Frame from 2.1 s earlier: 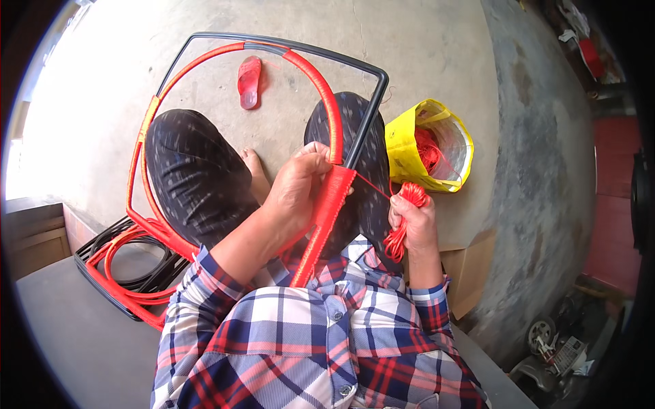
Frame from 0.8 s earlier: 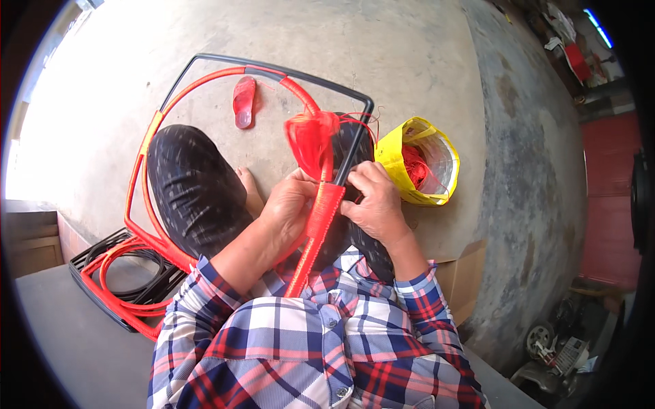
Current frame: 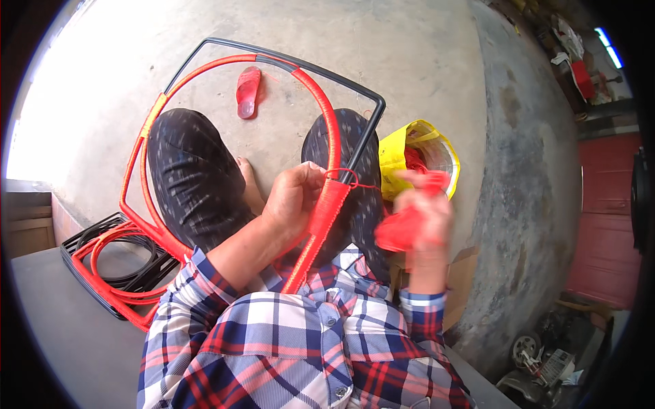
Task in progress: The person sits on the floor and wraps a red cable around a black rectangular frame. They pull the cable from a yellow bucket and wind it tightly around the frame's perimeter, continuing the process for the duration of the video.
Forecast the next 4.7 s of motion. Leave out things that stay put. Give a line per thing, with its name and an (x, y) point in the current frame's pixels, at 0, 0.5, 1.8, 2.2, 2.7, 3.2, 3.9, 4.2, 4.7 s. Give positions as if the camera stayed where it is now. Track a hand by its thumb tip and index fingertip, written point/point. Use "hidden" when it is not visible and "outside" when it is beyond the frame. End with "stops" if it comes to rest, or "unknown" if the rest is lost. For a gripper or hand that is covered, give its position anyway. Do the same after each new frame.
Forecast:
bundle of red cord: (414, 213) (407, 215) (326, 188) (383, 178) (466, 231) (417, 209) (422, 222) stops
left hand: (317, 172)/(328, 172) (343, 195)/(345, 185) (296, 157)/(303, 160) (286, 153)/(297, 166) (307, 139)/(336, 146) (305, 153)/(330, 166) (324, 172)/(333, 169) stops
right hand: (417, 196)/(409, 177) (405, 196)/(408, 191) (351, 172)/(382, 124) (399, 175)/(395, 172) (476, 219)/(473, 212) (411, 193)/(413, 202) (420, 205)/(423, 212) (418, 206)/(420, 211) (416, 209)/(421, 217)

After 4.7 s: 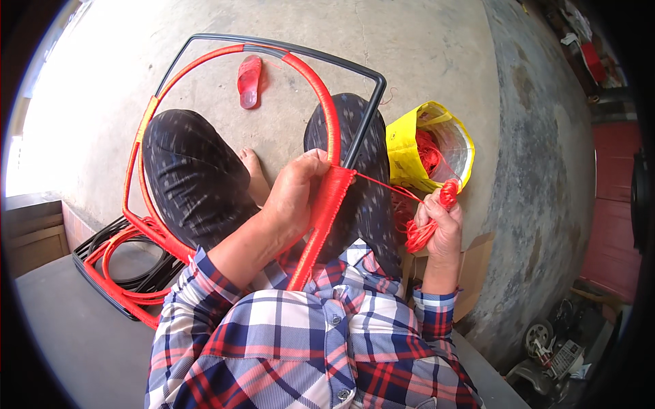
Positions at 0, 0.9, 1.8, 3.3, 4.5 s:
bundle of red cord: (432, 216) (421, 222) (381, 191) (353, 127) (393, 200)
left hand: (325, 167)/(336, 163) (324, 167)/(335, 161) (321, 162)/(332, 171) (330, 148)/(358, 148) (343, 159)/(347, 167)
right hand: (429, 200)/(434, 208) (416, 209)/(421, 215) (368, 183)/(365, 178) (363, 166)/(375, 156) (386, 200)/(385, 184)

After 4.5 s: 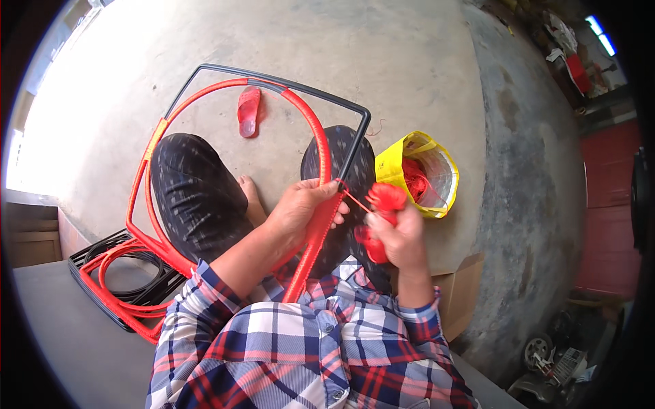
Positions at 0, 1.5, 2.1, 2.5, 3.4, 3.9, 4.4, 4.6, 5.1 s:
bundle of red cord: (381, 218) (397, 232) (407, 208) (392, 247) (369, 144) (375, 174) (459, 224) (382, 213) (465, 199)
left hand: (336, 182)/(340, 189) (326, 182)/(329, 182) (329, 183)/(334, 184) (324, 176)/(327, 176) (327, 176)/(333, 146) (337, 177)/(347, 177) (342, 183)/(345, 189) stops
right hand: (374, 217)/(373, 204) (421, 226)/(413, 208) (404, 197)/(398, 177) (385, 238)/(388, 241) (366, 139)/(369, 123) (388, 190)/(398, 180) (453, 212)/(452, 198) (371, 208)/(373, 204) (467, 197)/(462, 181)

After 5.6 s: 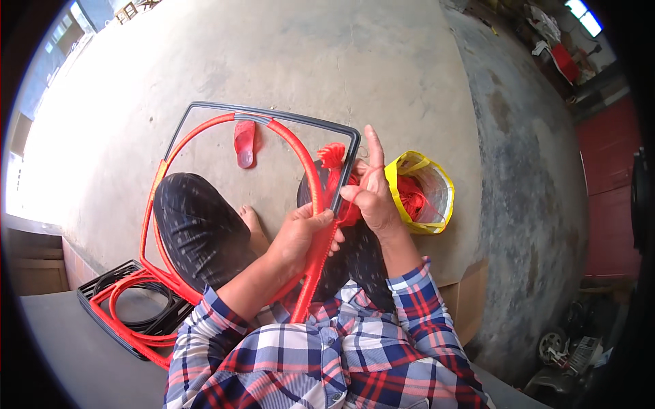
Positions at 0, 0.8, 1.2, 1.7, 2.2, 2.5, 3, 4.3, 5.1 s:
bundle of red cord: (339, 184) (460, 248) (383, 248) (384, 189) (346, 159) (332, 181) (471, 257) (337, 212) (456, 262)
left hand: (331, 211)/(335, 216) (332, 210)/(333, 213) (325, 206)/(326, 210) (316, 207)/(322, 194) (312, 207)/(331, 183) (312, 200)/(338, 199) (328, 211)/(331, 217) (320, 214)/(326, 223) (321, 213)/(324, 217)
right hand: (344, 184)/(356, 138) (476, 225)/(470, 223) (366, 243)/(370, 254) (383, 183)/(380, 165) (369, 184)/(383, 159) (345, 208)/(352, 193) (482, 238)/(484, 220) (339, 212)/(352, 170) (472, 250)/(462, 243)

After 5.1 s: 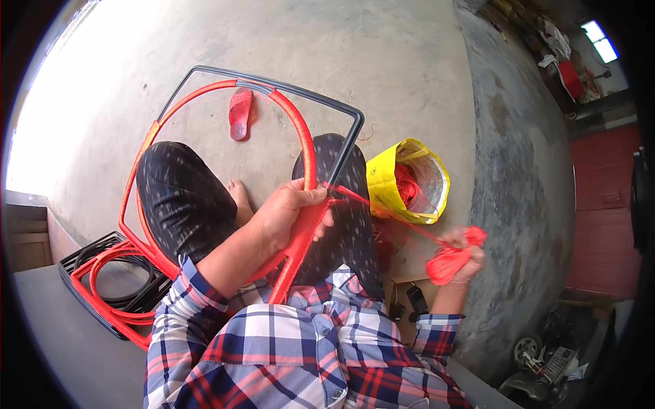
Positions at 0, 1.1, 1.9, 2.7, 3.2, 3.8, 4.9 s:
bundle of red cord: (454, 256) (414, 208) (337, 153) (457, 236) (397, 241) (346, 176) (375, 224)
left hand: (323, 190)/(325, 195) (318, 183)/(321, 179) (311, 170)/(339, 172) (328, 188)/(329, 193) (324, 185)/(326, 191) (331, 191)/(332, 195) (325, 186)/(327, 189)
right hand: (471, 246)/(462, 237) (414, 193)/(416, 183) (344, 190)/(357, 171) (464, 219)/(463, 207) (393, 234)/(392, 224) (351, 169)/(362, 131) (373, 215)/(367, 213)

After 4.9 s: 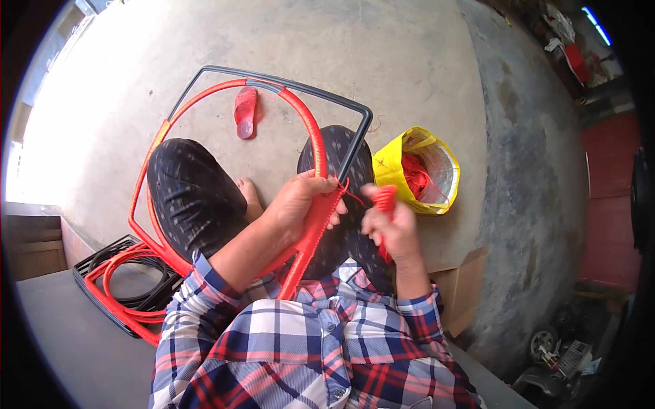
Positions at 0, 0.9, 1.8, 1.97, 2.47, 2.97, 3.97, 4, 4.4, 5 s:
bundle of red cord: (385, 218) (399, 159) (353, 163) (353, 166) (382, 190) (449, 230) (384, 217) (391, 220) (433, 212) (344, 167)
left hand: (332, 180)/(335, 184) (320, 178)/(318, 142) (340, 181)/(345, 185) (340, 182)/(345, 189) (340, 183)/(346, 193) (340, 180)/(346, 191) (331, 169)/(344, 185) (330, 167)/(343, 184) (332, 179)/(334, 186) (331, 191)/(336, 197)
right hand: (383, 208)/(377, 207) (344, 155)/(343, 143) (356, 189)/(374, 158) (360, 185)/(371, 166) (402, 201)/(405, 193) (465, 198)/(465, 185) (370, 205)/(374, 199) (378, 208)/(383, 202) (439, 197)/(440, 186) (349, 171)/(373, 124)

